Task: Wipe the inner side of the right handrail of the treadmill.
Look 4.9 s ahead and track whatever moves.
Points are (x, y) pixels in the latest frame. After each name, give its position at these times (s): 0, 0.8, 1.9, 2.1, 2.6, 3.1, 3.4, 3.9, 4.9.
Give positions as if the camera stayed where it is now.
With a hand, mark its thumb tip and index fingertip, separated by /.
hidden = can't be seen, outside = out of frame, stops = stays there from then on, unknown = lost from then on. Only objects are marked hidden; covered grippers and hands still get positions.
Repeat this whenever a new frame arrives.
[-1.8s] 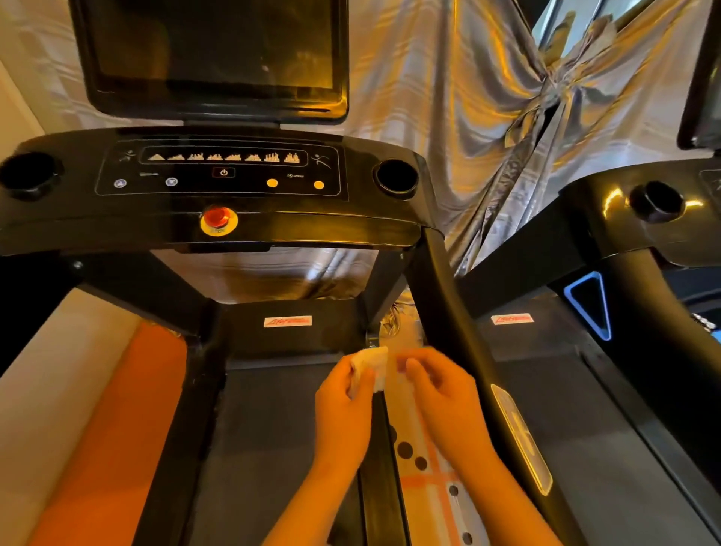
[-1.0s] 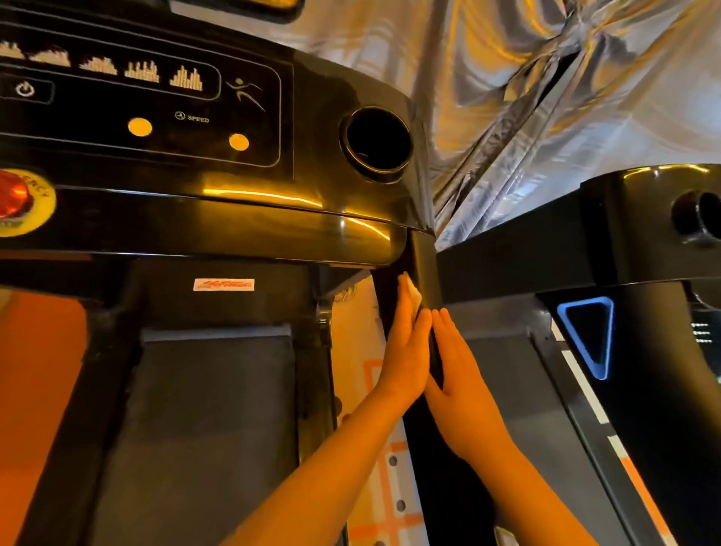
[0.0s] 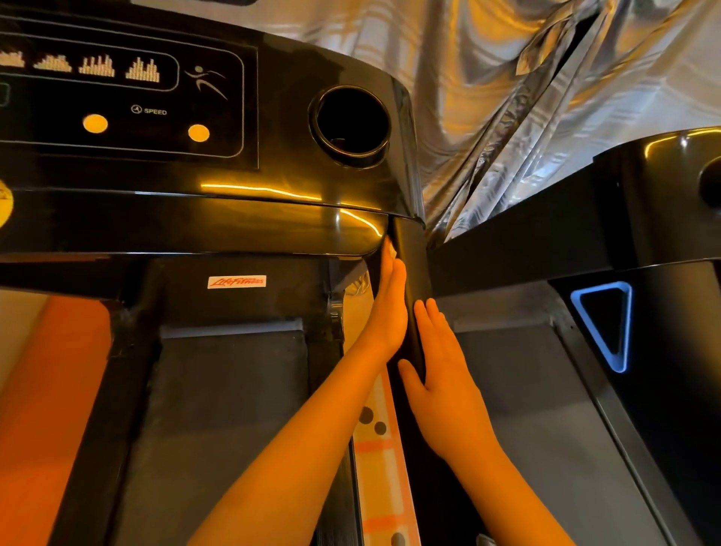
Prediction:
small white wipe: (392, 251) (387, 267) (378, 274) (378, 267) (364, 281) (385, 263) (395, 297) (423, 283) (391, 345)
left hand: (398, 259)/(382, 240) (391, 268)/(386, 254) (382, 271)/(385, 261) (384, 263)/(384, 251) (369, 278)/(378, 286) (390, 260)/(389, 244) (400, 296)/(402, 287) (425, 289)/(430, 279) (397, 333)/(409, 340)
right hand: (397, 352)/(421, 297) (398, 353)/(421, 298) (397, 354)/(420, 296) (399, 354)/(422, 297) (400, 356)/(423, 299) (397, 353)/(421, 299) (404, 357)/(423, 306) (421, 392)/(432, 341) (421, 392)/(434, 341)

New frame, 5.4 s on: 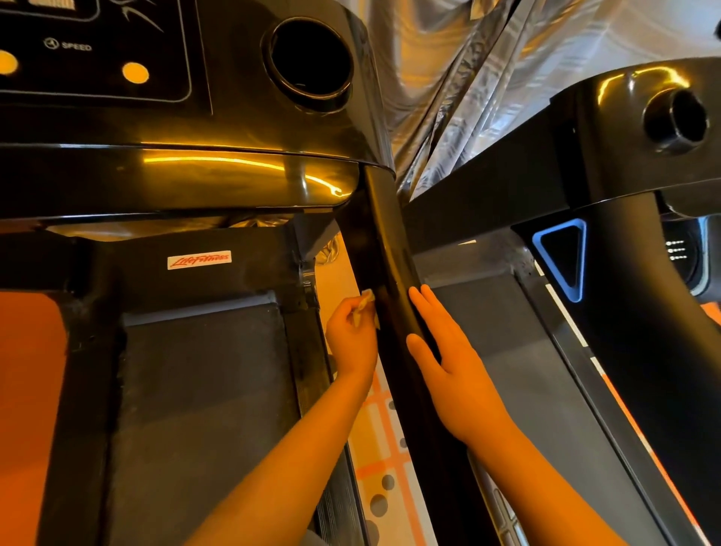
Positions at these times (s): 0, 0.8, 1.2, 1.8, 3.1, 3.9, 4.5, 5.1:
small white wipe: (364, 304) (374, 322) (390, 312) (382, 324) (366, 342) (400, 386) (407, 407) (408, 409)
left hand: (368, 297)/(376, 295) (375, 308)/(383, 306) (388, 303)/(393, 300) (384, 316)/(386, 305) (369, 336)/(378, 337) (402, 381)/(411, 377) (409, 403)/(422, 399) (413, 397)/(421, 401)
right hand: (410, 334)/(414, 284) (410, 333)/(416, 288) (424, 384)/(439, 331) (426, 387)/(442, 332) (426, 389)/(440, 334) (480, 510)/(481, 439) (469, 492)/(476, 431) (469, 499)/(484, 434)

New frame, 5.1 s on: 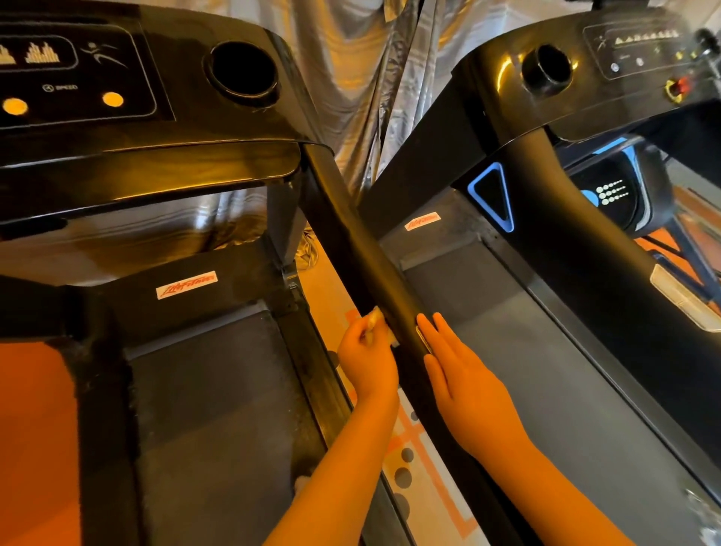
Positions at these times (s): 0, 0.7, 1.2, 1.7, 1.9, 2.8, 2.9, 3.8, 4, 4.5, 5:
small white wipe: (375, 322) (342, 233) (400, 330) (389, 323) (399, 346) (381, 363) (381, 364) (402, 382) (394, 390) (412, 391) (438, 388)
left hand: (376, 311)/(384, 315) (337, 230)/(349, 244) (404, 337)/(404, 324) (390, 327)/(391, 318) (398, 346)/(404, 339) (383, 356)/(388, 357) (387, 356)/(390, 357) (404, 375)/(402, 368) (396, 381)/(400, 380) (416, 383)/(419, 385) (436, 386)/(429, 371)
right hand: (418, 351)/(422, 308) (416, 349)/(422, 306) (442, 392)/(450, 341) (443, 388)/(450, 342) (443, 380)/(449, 337) (446, 383)/(452, 339) (445, 381)/(451, 338) (443, 379)/(449, 336) (444, 378)/(450, 336) (491, 436)/(481, 382) (516, 468)/(504, 412)

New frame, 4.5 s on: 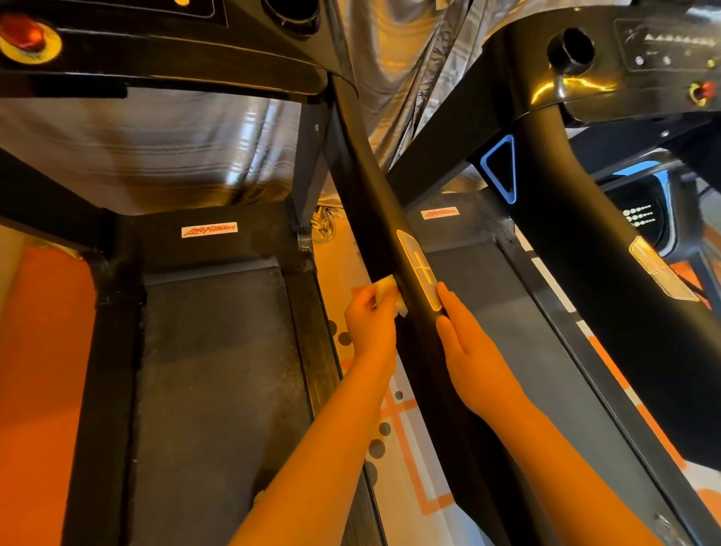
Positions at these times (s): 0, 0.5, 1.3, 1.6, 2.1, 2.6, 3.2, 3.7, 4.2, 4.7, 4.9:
small white wipe: (386, 290) (406, 277) (390, 306) (395, 321) (385, 323) (378, 322) (406, 373) (391, 349) (397, 353) (422, 357) (412, 333)
left hand: (391, 282)/(394, 289) (404, 272)/(401, 263) (393, 295)/(398, 298) (399, 318)/(402, 316) (388, 316)/(392, 316) (379, 316)/(384, 320) (408, 362)/(413, 363) (396, 338)/(404, 360) (400, 343)/(407, 355) (425, 358)/(428, 351) (415, 325)/(430, 342)
right hand: (441, 311)/(445, 281) (457, 339)/(459, 305) (455, 337)/(460, 303) (455, 337)/(460, 303) (457, 338)/(461, 304) (458, 336)/(460, 303) (465, 344)/(464, 312) (487, 385)/(482, 346) (488, 384)/(481, 345) (488, 432)/(495, 372) (500, 442)/(499, 375)

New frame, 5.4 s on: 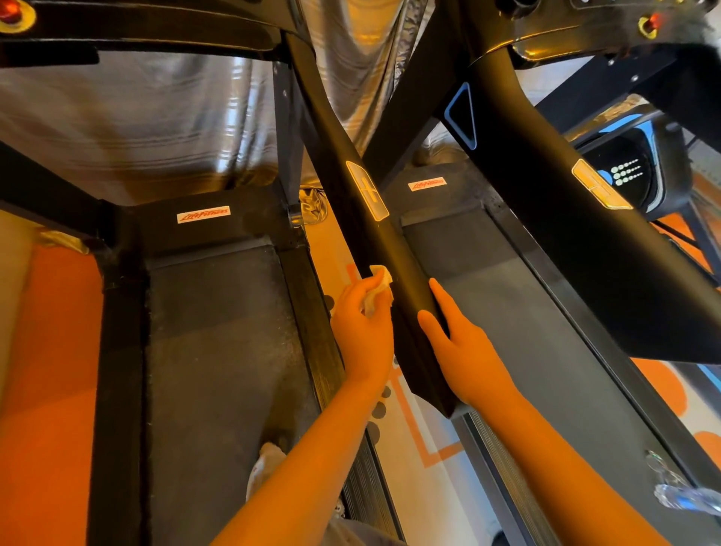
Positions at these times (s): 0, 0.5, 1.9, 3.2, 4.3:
small white wipe: (379, 283) (386, 309) (373, 316) (398, 350) (411, 344)
left hand: (386, 287)/(383, 271) (386, 303)/(390, 303) (375, 315)/(376, 308) (400, 349)/(402, 342) (411, 350)/(414, 344)
right hand: (421, 308)/(436, 275) (427, 318)/(443, 284) (428, 317)/(442, 284) (437, 315)/(446, 286) (454, 349)/(456, 317)

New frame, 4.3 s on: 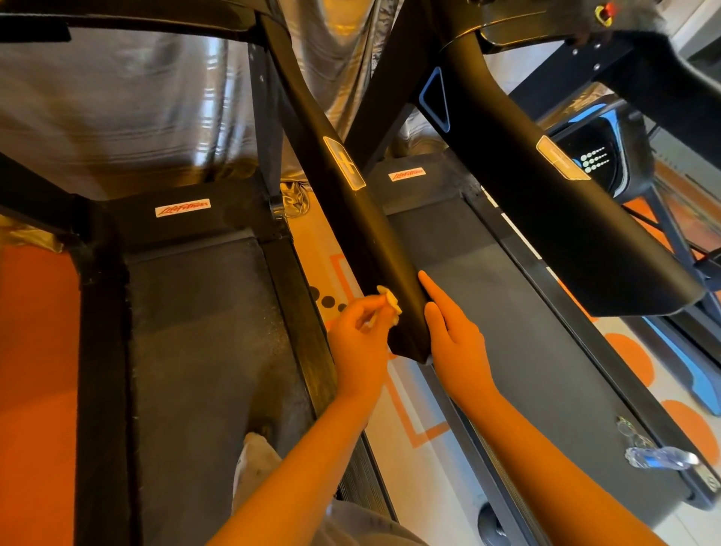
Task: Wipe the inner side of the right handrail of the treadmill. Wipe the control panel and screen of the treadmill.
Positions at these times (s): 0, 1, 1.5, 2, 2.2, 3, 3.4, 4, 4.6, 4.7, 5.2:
small white wipe: (389, 301) (373, 322) (400, 344) (403, 351) (381, 332) (399, 327) (370, 245) (366, 236) (298, 274) (256, 270) outside
left hand: (389, 306)/(392, 300) (377, 323)/(379, 323) (409, 346)/(410, 345) (409, 354)/(409, 350) (386, 327)/(386, 323) (401, 327)/(404, 325) (369, 243)/(379, 244) (369, 231)/(370, 234) (287, 260)/(304, 253) (227, 255)/(258, 242) outside
right hand: (427, 298)/(429, 272) (431, 301)/(430, 274) (434, 303)/(433, 277) (436, 305)/(435, 278) (434, 305)/(432, 279) (435, 306)/(432, 279) (433, 303)/(431, 277) (408, 275)/(409, 250) (292, 256)/(289, 254) (259, 251)/(264, 254) outside

